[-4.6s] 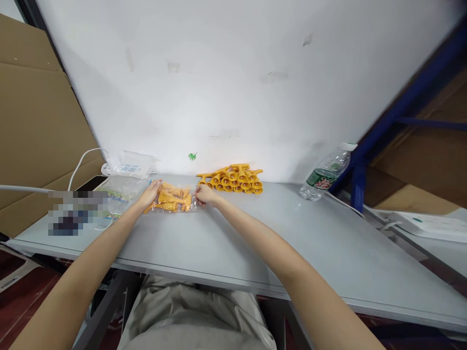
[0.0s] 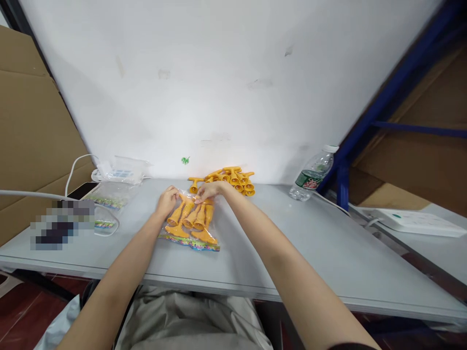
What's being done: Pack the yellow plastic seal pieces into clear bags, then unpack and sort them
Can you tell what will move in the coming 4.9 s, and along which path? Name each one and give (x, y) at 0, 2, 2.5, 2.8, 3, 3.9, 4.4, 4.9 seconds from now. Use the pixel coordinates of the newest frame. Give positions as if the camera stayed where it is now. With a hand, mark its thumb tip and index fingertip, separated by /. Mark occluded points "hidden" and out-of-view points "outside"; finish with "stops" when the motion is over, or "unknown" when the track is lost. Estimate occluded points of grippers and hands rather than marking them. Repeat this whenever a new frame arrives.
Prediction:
clear bag filled with yellow seal pieces: (191, 221) hidden (272, 191) stops
left hand: (173, 196)/(177, 200) (167, 193)/(169, 188) (168, 193)/(169, 188) (168, 193)/(169, 188) (168, 193)/(169, 188) (167, 193)/(169, 188) (141, 191)/(129, 180) unknown

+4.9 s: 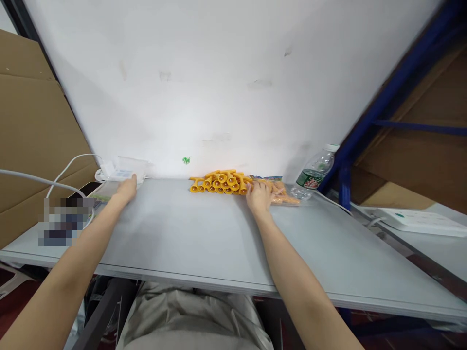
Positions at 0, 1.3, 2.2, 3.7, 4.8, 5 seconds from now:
clear bag with colorful header strip: hidden (157, 194) (166, 196) (185, 203) stops
yellow T-shaped plastic seal piece: hidden (217, 173) (200, 199) (186, 207) (176, 210) (175, 212)
right hand: (251, 186)/(250, 184) (226, 182)/(225, 174) (200, 203)/(200, 195) (197, 213)/(201, 212) (190, 212)/(187, 203) (191, 207)/(189, 203)

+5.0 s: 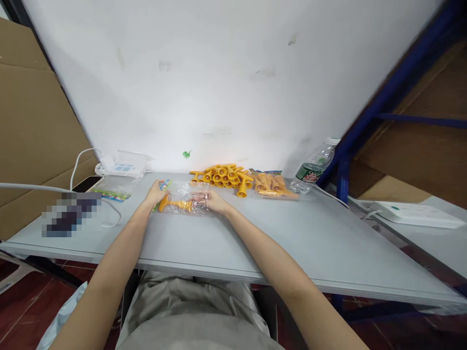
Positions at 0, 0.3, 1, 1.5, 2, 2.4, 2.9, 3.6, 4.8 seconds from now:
clear bag with colorful header strip: (183, 197) (179, 191) (177, 193) (177, 194) (185, 202) (188, 204) (186, 200) (189, 202) (172, 194)
yellow T-shaped plastic seal piece: hidden hidden (245, 165) (209, 192) (192, 197) (186, 194) (184, 191) (186, 191) (174, 187)
left hand: (170, 192)/(165, 182) (157, 190)/(153, 179) (171, 187)/(170, 180) (169, 192)/(171, 182) (180, 188)/(183, 183) (172, 179)/(181, 178) (170, 178)/(178, 179) (177, 184)/(182, 185) (167, 188)/(168, 184)
right hand: (192, 200)/(189, 196) (233, 179)/(237, 176) (241, 174)/(245, 175) (213, 195)/(214, 192) (200, 205)/(197, 196) (194, 201)/(194, 193) (194, 198)/(197, 195) (187, 206)/(191, 209) (246, 189)/(244, 181)

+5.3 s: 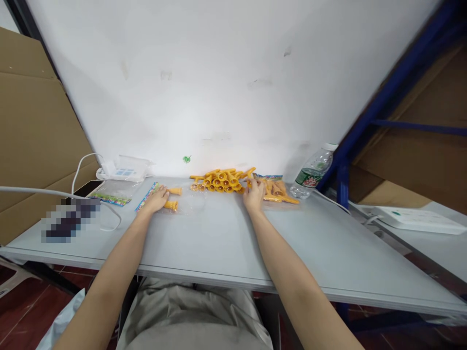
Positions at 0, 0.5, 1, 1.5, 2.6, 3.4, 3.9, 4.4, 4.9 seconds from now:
yellow T-shaped plastic seal piece: (171, 206) (171, 206) (171, 206) (171, 206) (178, 210) (180, 210) (176, 207) stops
yellow T-shaped plastic seal piece: (247, 175) (240, 173) (205, 197) (207, 202) (193, 198) (187, 198) stops
yellow T-shaped plastic seal piece: hidden hidden hidden hidden hidden hidden hidden (245, 185) (229, 180)
left hand: (168, 193)/(169, 188) (168, 193)/(169, 188) (168, 193)/(168, 188) (170, 192)/(171, 189) (177, 195)/(173, 186) (180, 196)/(176, 187) (174, 196)/(174, 198) stops
right hand: (249, 188)/(247, 180) (236, 178)/(236, 166) (205, 201)/(199, 191) (215, 204)/(216, 206) (204, 201)/(202, 197) (197, 209)/(191, 195) (239, 188)/(237, 179) (243, 188)/(245, 181) (224, 186)/(223, 180)

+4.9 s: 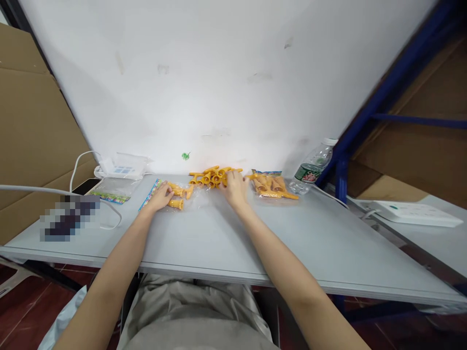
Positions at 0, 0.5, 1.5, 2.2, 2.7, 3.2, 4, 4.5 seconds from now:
yellow T-shaped plastic seal piece: (228, 176) (211, 199) (207, 201) (191, 198) (191, 201) (182, 201) (174, 196) (174, 196)
left hand: (172, 193)/(172, 194) (173, 193)/(173, 194) (173, 192)/(174, 194) (173, 186)/(175, 189) (178, 191)/(176, 187) (170, 181)/(173, 184) (163, 189)/(166, 183) (164, 189)/(167, 183)
right hand: (223, 182)/(222, 177) (207, 201)/(206, 195) (213, 203)/(213, 207) (193, 201)/(191, 200) (205, 197)/(197, 193) (197, 199)/(191, 199) (238, 180)/(237, 173) (237, 183)/(239, 176)

